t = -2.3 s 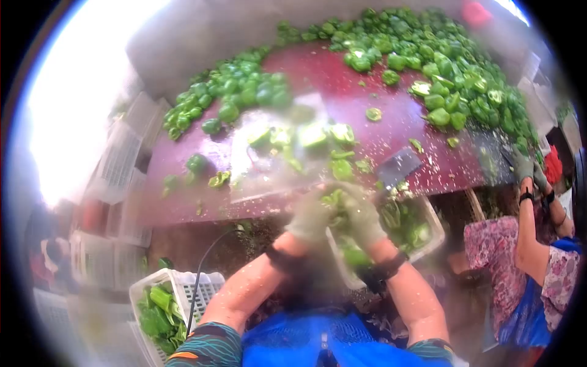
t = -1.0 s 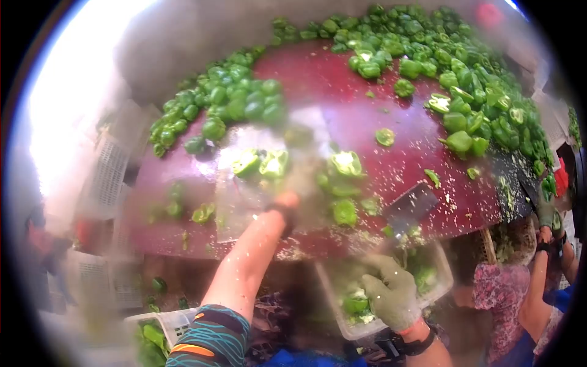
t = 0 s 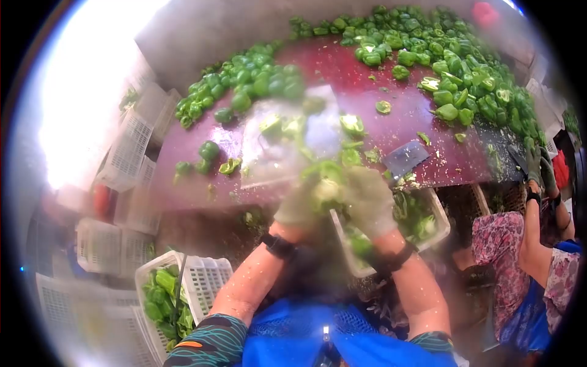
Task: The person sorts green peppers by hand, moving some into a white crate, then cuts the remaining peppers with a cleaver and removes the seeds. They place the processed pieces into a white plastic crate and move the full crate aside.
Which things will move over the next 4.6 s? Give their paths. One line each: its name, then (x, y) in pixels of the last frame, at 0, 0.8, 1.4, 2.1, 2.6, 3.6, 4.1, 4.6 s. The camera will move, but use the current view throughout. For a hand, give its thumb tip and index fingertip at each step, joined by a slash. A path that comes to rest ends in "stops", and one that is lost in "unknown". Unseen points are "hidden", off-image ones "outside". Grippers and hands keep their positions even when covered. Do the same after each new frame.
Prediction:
large green pepper half: (326, 181) (326, 182) (321, 182) (328, 196) (336, 193) (347, 208) (346, 206) (338, 201)
left hand: (314, 172)/(329, 170) (332, 191)/(325, 164) (328, 199)/(329, 180) (326, 184)/(332, 171) (329, 177)/(341, 173) (346, 194)/(355, 195) (343, 192)/(354, 190) (338, 189)/(344, 188)
right hand: (343, 190)/(348, 170) (324, 204)/(322, 196) (315, 206)/(313, 200) (337, 208)/(333, 207) (348, 208)/(343, 203) (356, 224)/(352, 216) (349, 217)/(352, 209) (349, 205)/(347, 194)

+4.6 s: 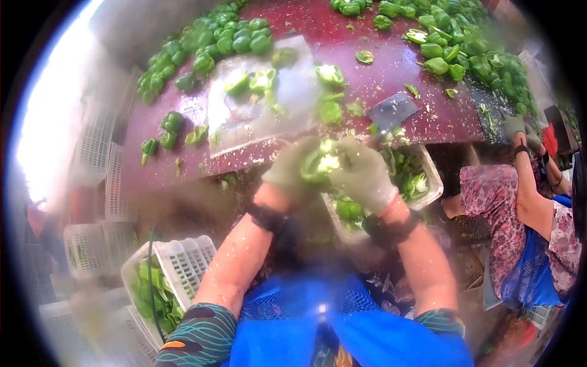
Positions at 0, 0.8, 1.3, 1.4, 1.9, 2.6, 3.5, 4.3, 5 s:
large green pepper half: (320, 164) (324, 158) (278, 160) (269, 161) (230, 165) hidden hidden hidden hidden
green pepper half with white core: (329, 76) (329, 76) (329, 76) (329, 76) (329, 76) (329, 76) (354, 129) (312, 128) (308, 141)
left hand: (319, 150)/(326, 148) (322, 145)/(339, 143) (350, 138)/(363, 131) (341, 133)/(355, 122) (218, 172)/(209, 143) (170, 147)/(167, 133) (334, 134)/(346, 112) (283, 132)/(294, 130) (294, 117)/(309, 112)
right hand: (335, 170)/(331, 157) (372, 144)/(379, 138) (396, 123)/(366, 119) (413, 119)/(385, 116) (391, 121)/(381, 119) (378, 130)/(371, 127) (357, 148)/(353, 114) (299, 183)/(281, 149) (312, 150)/(307, 130)

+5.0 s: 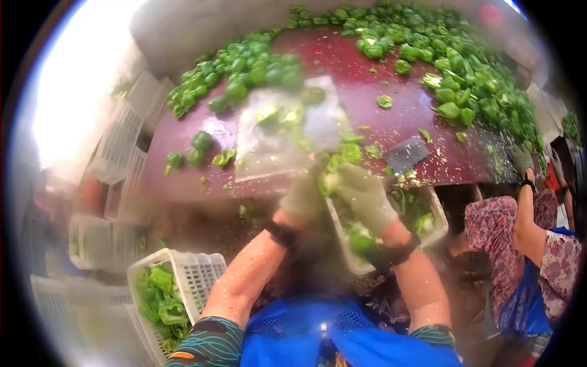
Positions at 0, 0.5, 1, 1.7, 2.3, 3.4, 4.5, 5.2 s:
green pepper half with white core: (329, 177) (331, 180) (329, 188) (330, 190) (312, 167) hidden hidden hidden
green pepper half with pale seeds: (292, 117) (292, 117) (292, 117) (292, 117) (292, 117) (292, 117) (294, 114) (366, 160)
left hand: (324, 155)/(336, 152) (325, 158)/(338, 157) (334, 177)/(339, 177) (327, 170)/(336, 174) (317, 159)/(318, 147) (136, 258)/(138, 259) (291, 121)/(295, 118) (355, 164)/(356, 141)
right hand: (337, 185)/(333, 168) (336, 188)/(331, 180) (333, 204)/(330, 183) (331, 203)/(326, 194) (362, 200)/(358, 184) (385, 167)/(380, 167) (369, 162)/(364, 161) (370, 179)/(363, 164)

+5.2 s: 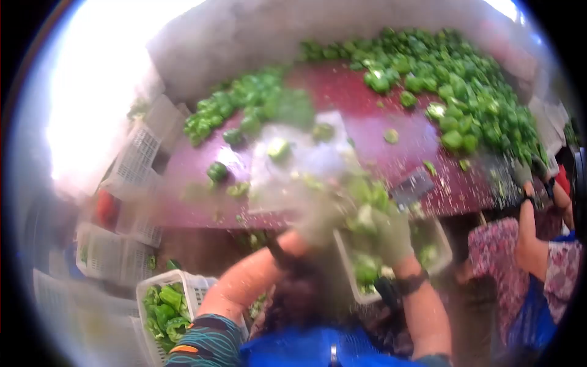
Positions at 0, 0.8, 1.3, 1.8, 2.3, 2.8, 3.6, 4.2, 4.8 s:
green pepper half with pale seeds: (369, 197) (349, 215) (347, 220) (348, 214) (350, 215) (333, 211) hidden hidden hidden
green pepper half: (279, 150) (279, 150) (279, 150) (279, 150) (279, 150) (279, 150) (279, 150) (284, 151) (343, 217)
left hand: (358, 201)/(360, 180) (355, 213)/(359, 206) (335, 201)/(350, 204) (335, 199)/(350, 193) (335, 191)/(353, 196) (334, 207)/(337, 197) (192, 212)/(187, 204) (281, 161)/(280, 151) (331, 220)/(343, 188)
right hand: (373, 214)/(367, 201) (345, 230)/(345, 223) (356, 229)/(352, 225) (358, 225)/(360, 221) (358, 233)/(362, 233) (371, 210)/(370, 203) (360, 218)/(357, 215) (357, 215)/(354, 212) (353, 231)/(347, 214)

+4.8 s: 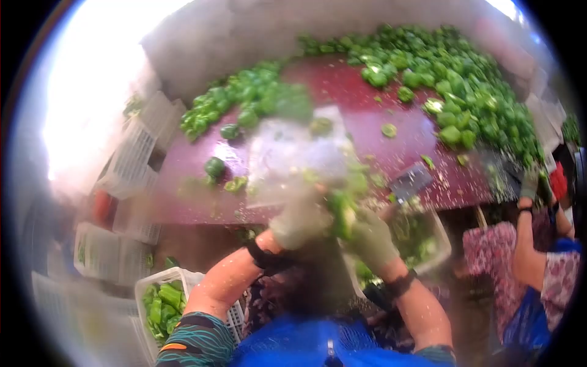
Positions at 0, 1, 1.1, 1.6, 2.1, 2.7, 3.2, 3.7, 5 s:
green pepper half: (342, 213) (340, 218) (340, 221) (342, 222) (338, 219) (338, 204) (377, 222) (347, 216) (322, 207)
left hand: (330, 216)/(342, 185) (347, 220)/(350, 200) (348, 228)/(353, 206) (343, 222)/(349, 209) (337, 215)/(337, 203) (326, 192)/(334, 184) (375, 223)/(379, 207) (333, 200)/(348, 190) (325, 202)/(328, 190)
right hand: (352, 227)/(346, 210) (341, 236)/(334, 222) (339, 242)/(332, 230) (335, 240)/(334, 234) (340, 240)/(338, 222) (370, 247)/(368, 240) (393, 208)/(388, 199) (393, 205)/(393, 191) (385, 203)/(383, 200)

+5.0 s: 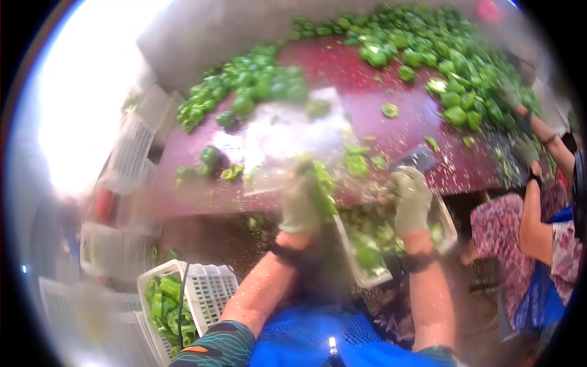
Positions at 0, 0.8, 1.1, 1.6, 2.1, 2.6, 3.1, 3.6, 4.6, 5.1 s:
white plastic crate of cut peppers: (185, 305) (185, 305) (185, 305) (185, 305) (185, 305) (185, 305) (185, 305) (185, 305) (168, 325) (159, 315)
left hand: (323, 183)/(327, 170) (139, 310)/(132, 305) (158, 327)/(153, 323) (181, 303)/(169, 287) (198, 341)/(194, 331) (171, 319)/(159, 306) (178, 362)/(170, 358) (180, 342)/(174, 336) (149, 314)/(151, 319) (153, 313)/(151, 318)
right hand: (389, 182)/(386, 179) (387, 182)/(384, 181) (381, 192)/(380, 190) (369, 209)/(367, 205) (363, 214)/(361, 212) (369, 218)/(368, 217) (357, 219)/(355, 219) (365, 229)/(363, 226) (194, 315)/(179, 307) (200, 309)/(197, 308)

